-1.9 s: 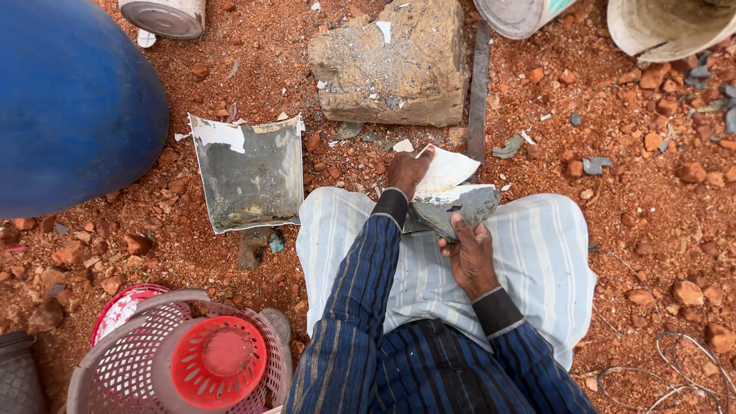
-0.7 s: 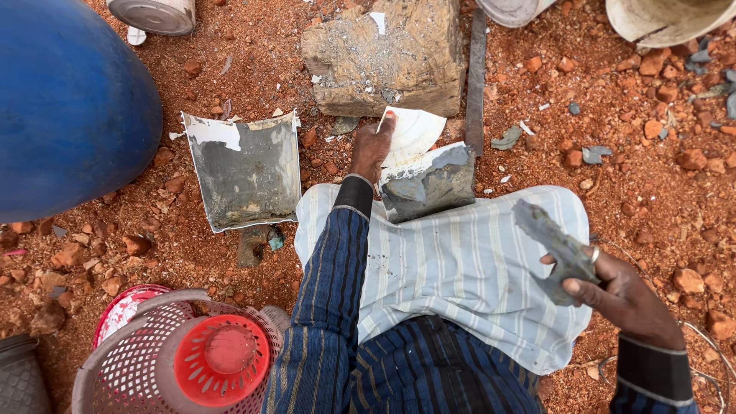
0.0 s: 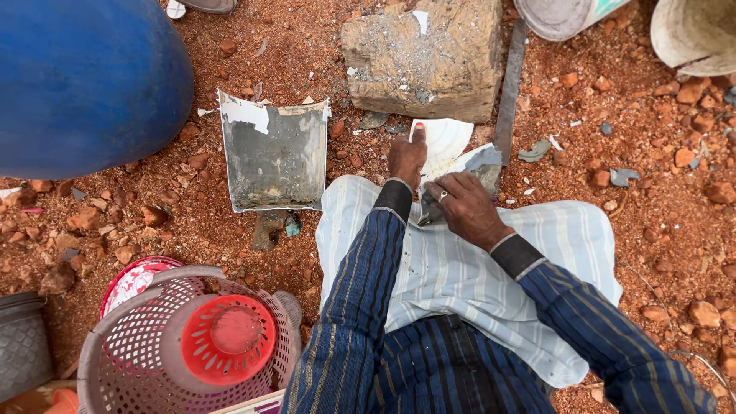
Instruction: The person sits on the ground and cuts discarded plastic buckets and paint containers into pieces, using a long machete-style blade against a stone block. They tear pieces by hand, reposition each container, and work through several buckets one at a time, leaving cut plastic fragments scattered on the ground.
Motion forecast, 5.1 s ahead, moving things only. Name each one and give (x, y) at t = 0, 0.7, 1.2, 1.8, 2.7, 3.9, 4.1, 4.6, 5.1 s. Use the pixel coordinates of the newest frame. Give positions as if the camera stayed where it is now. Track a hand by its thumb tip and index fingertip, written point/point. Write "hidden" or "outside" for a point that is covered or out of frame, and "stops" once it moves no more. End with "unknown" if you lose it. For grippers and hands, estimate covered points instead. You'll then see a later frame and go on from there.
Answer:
torn white bucket piece with grey coating: (453, 167) (461, 188) (377, 116) (379, 124) hidden hidden hidden hidden hidden
curved grey-coated bucket section with yellow label: (274, 156) (274, 156) (274, 156) (274, 156) (275, 9) outside outside outside outside
long machete blade: (511, 94) (511, 94) (511, 94) (511, 94) (511, 94) outside outside outside hidden
left hand: (420, 126)/(412, 143) (413, 133)/(417, 150) (307, 73)/(317, 87) (237, 84)/(269, 81) (239, 30)/(197, 37) outside outside outside outside
right hand: (438, 204)/(425, 181) (474, 249)/(456, 234) (587, 175)/(575, 168) (455, 147)/(458, 122) outside outside outside outside outside

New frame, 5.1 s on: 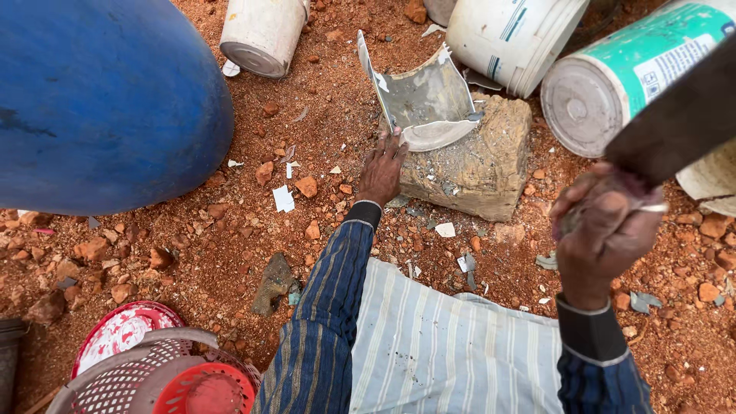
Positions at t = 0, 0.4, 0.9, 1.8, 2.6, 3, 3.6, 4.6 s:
curved grey-coated bucket section with yellow label: (423, 101) (417, 100) (423, 127) (417, 112) (426, 116) (419, 112) (422, 114) (405, 145)
long machete blade: (679, 115) (426, 154) (433, 179) (587, 109) (511, 72) (422, 130) (576, 129) (490, 187)
left hand: (389, 178)/(404, 144) (376, 156)/(378, 137) (384, 147)/(376, 154) (376, 125)/(372, 136) (382, 133)/(379, 141) (379, 135)/(377, 144) (383, 141)/(380, 148) (435, 230)/(436, 224)
right hand: (611, 214)/(585, 190) (434, 217)/(435, 237) (445, 257)/(452, 269) (505, 198)/(503, 189) (474, 163)/(477, 165) (441, 201)/(444, 209) (550, 155)/(521, 150) (474, 285)/(471, 304)

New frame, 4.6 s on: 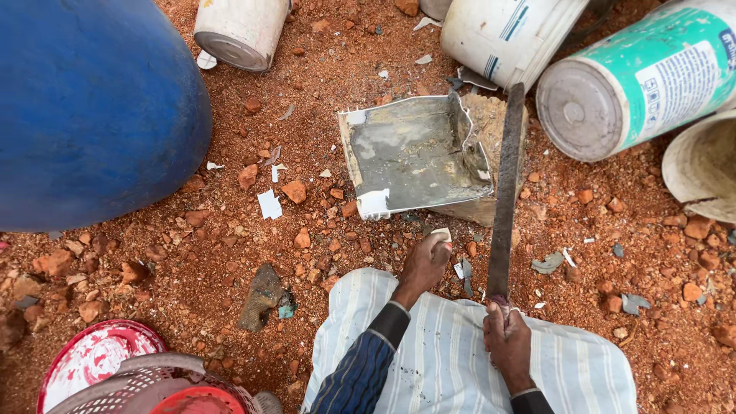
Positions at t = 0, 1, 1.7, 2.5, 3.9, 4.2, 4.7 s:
curved grey-coated bucket section with yellow label: (414, 155) (455, 119) (462, 135) (450, 137) (460, 136) (456, 139) (444, 146)
long machete blade: (505, 201) (533, 229) (549, 174) (478, 134) (483, 183) (635, 137) (519, 151)
left hand: (447, 247)/(447, 239) (392, 125)/(394, 120) (448, 138)/(439, 119) (452, 113)/(434, 117) (456, 97)/(447, 100) (459, 90)/(444, 93) (449, 96)/(430, 93)
right hand: (491, 306)/(487, 324) (498, 335)/(489, 345) (534, 323)/(531, 319) (490, 247)/(494, 258) (494, 256)/(499, 266) (533, 251)/(521, 266) (511, 260)/(500, 277)

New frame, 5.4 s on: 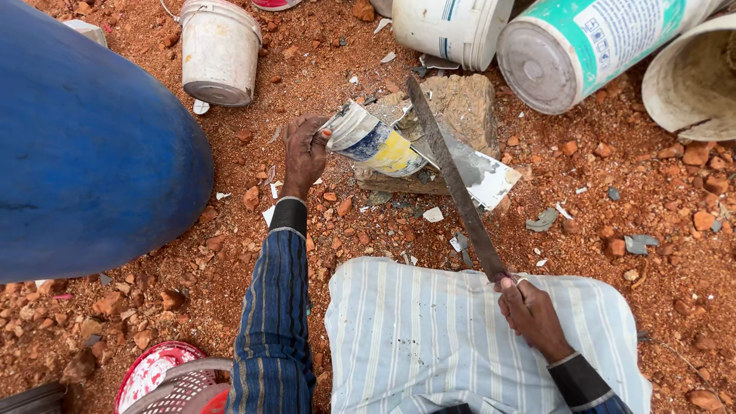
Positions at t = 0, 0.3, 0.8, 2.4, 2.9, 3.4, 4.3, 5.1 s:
curved grey-coated bucket section with yellow label: (377, 143) (371, 154) (338, 143) (367, 175) (361, 170) (331, 212) (403, 316) (422, 300)
long machete blade: (457, 190) (465, 151) (463, 170) (409, 179) stops
left hand: (330, 129)/(329, 121) (326, 142)/(327, 135) (284, 157)/(286, 151) (354, 212)/(351, 197) (340, 202)/(356, 203) (289, 244)/(312, 248) (347, 275)/(344, 296) (373, 277)/(420, 278)
right hand: (507, 281)/(497, 292) (497, 275)/(496, 291) (484, 285)/(474, 297) unknown

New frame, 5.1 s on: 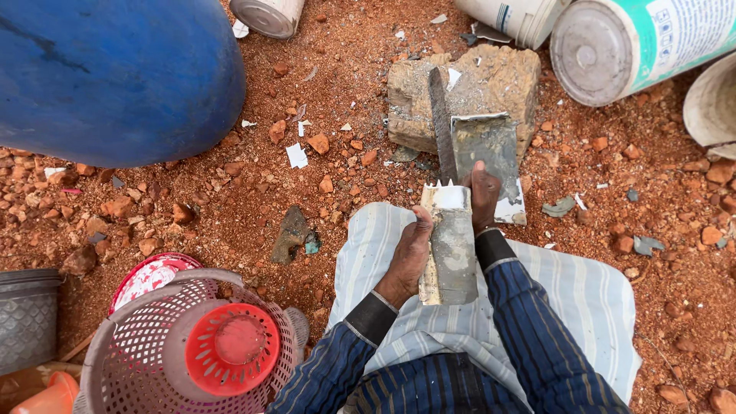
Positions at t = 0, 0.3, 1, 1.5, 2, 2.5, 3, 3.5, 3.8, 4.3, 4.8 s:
curved grey-coated bucket section with yellow label: (451, 247) (456, 257) (506, 275) (479, 272) (461, 274) (490, 283) (487, 284) (488, 296) (491, 292) (497, 284) (505, 277)
small grey paint chip: hidden hidden hidden (574, 269) (670, 280) stops
left hand: (417, 212)/(453, 227) (432, 221)/(437, 248) (509, 272)/(518, 265) (456, 254)/(474, 252) (471, 259)/(469, 245) (494, 258)/(507, 263) (497, 259)/(509, 264) (492, 265)/(506, 267) (497, 266)/(514, 256) (518, 272)/(528, 264) (502, 237)/(509, 246)
right hand: (477, 166)/(464, 186) (507, 187)/(502, 197) (536, 254)/(528, 244) (602, 262)/(580, 266) (473, 258)/(482, 234) (506, 262)/(513, 245) (516, 258)/(508, 255) (521, 259)/(507, 256) (518, 260)/(511, 250) (532, 266)/(517, 270) (530, 273)/(523, 261)

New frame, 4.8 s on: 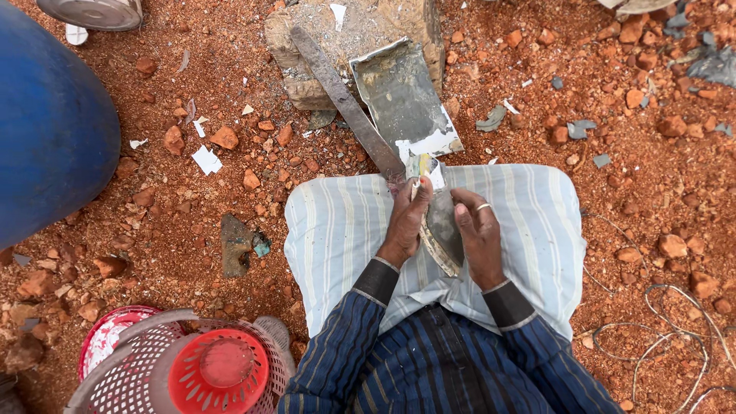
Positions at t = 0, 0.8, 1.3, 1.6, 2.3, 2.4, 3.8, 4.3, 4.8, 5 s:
curved grey-coated bucket section with yellow label: (439, 221) (410, 202) (356, 196) (349, 186) (294, 151) (292, 148) (409, 202) (418, 203) (405, 195) (386, 133)
left hand: (422, 183)/(435, 186) (385, 222)/(380, 205) (283, 220)/(302, 224) (265, 217)/(286, 205) (248, 209)/(251, 202) (235, 203)/(214, 198) (404, 150)/(395, 129) (413, 145)/(400, 127) (260, 144)/(259, 128) (417, 201)/(381, 134)
right hand: (461, 208)/(454, 196) (392, 250)/(396, 210) (436, 179)/(452, 159) (432, 155)/(435, 174) (345, 111)/(343, 79) (345, 102)/(341, 70) (432, 108)/(441, 134) (436, 103)/(459, 133) (426, 111)/(440, 112) (443, 71)/(449, 82)

